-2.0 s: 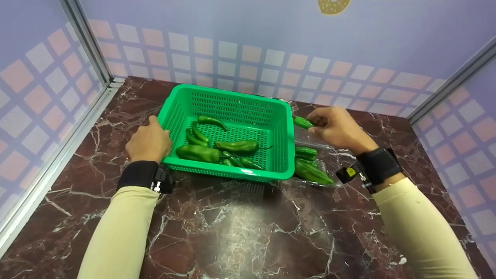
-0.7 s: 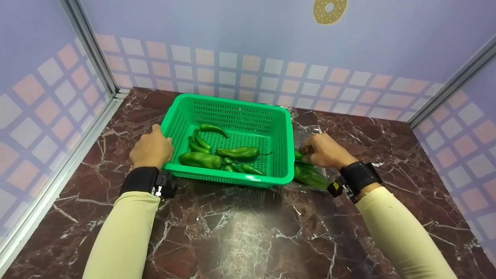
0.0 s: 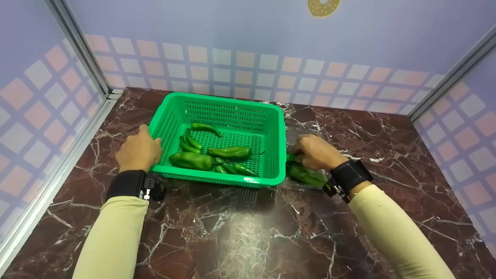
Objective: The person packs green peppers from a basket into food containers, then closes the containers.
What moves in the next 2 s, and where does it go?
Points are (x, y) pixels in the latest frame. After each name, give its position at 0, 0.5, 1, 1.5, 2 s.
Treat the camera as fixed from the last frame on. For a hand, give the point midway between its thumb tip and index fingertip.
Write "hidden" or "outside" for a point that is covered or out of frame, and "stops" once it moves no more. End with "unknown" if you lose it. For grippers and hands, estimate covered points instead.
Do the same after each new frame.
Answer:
right hand: (293, 156) (298, 154) (301, 159) (300, 155) (262, 121)

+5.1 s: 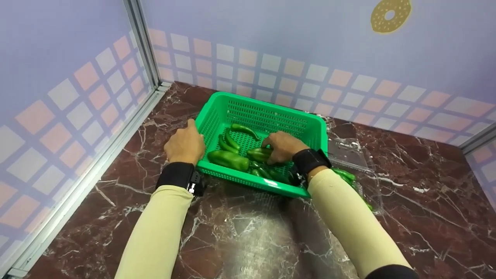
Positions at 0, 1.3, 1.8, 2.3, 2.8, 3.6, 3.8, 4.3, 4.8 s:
large green pepper: (263, 155) (278, 143) (292, 141) (311, 145) (331, 150) (351, 173) (350, 179) (349, 184) (349, 185)
right hand: (261, 153) (273, 143) (288, 143) (305, 144) (329, 151) (348, 174) (347, 179) (348, 185) (344, 181)

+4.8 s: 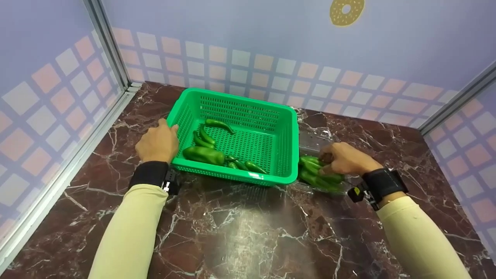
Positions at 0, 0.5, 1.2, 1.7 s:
right hand: (316, 166) (312, 163) (314, 159) (295, 127)

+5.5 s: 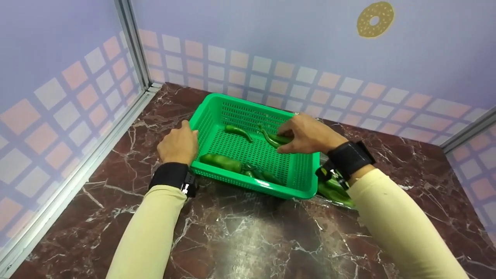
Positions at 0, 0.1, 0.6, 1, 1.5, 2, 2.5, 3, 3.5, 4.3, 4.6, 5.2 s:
pair of slim green peppers: hidden (282, 139) (315, 148) (330, 157) (338, 177) (334, 187) (330, 194) (329, 196) (326, 196) (324, 193) (327, 195) (335, 198)

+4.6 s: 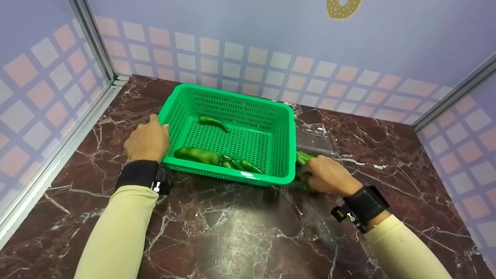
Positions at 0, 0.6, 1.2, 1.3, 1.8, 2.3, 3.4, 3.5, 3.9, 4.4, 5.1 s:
slender green pepper: (250, 167) (250, 167) (250, 167) (250, 167) (253, 165) (254, 165) (255, 155) (256, 147) (268, 136) (289, 132) (307, 133)
right hand: (306, 177) (299, 150) (239, 157) (242, 161) (242, 161) (243, 161) (242, 148) (242, 144) (256, 124) (280, 120) (307, 126)

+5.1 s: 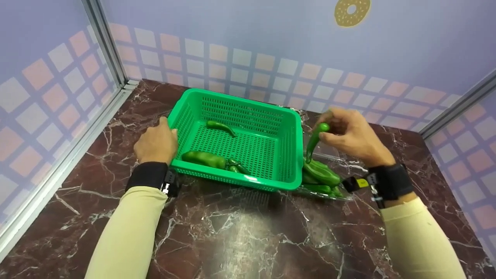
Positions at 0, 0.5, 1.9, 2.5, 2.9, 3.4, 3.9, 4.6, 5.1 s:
slender green pepper: (314, 139) (323, 168) hidden hidden hidden hidden hidden hidden hidden
bunch of small green peppers: (236, 167) (236, 167) (236, 167) (236, 167) (241, 167) (240, 163) (239, 156) (232, 134) (232, 136)
right hand: (314, 133) (324, 170) (297, 152) (229, 157) (229, 163) (230, 151) (229, 143) (232, 121) (228, 123)

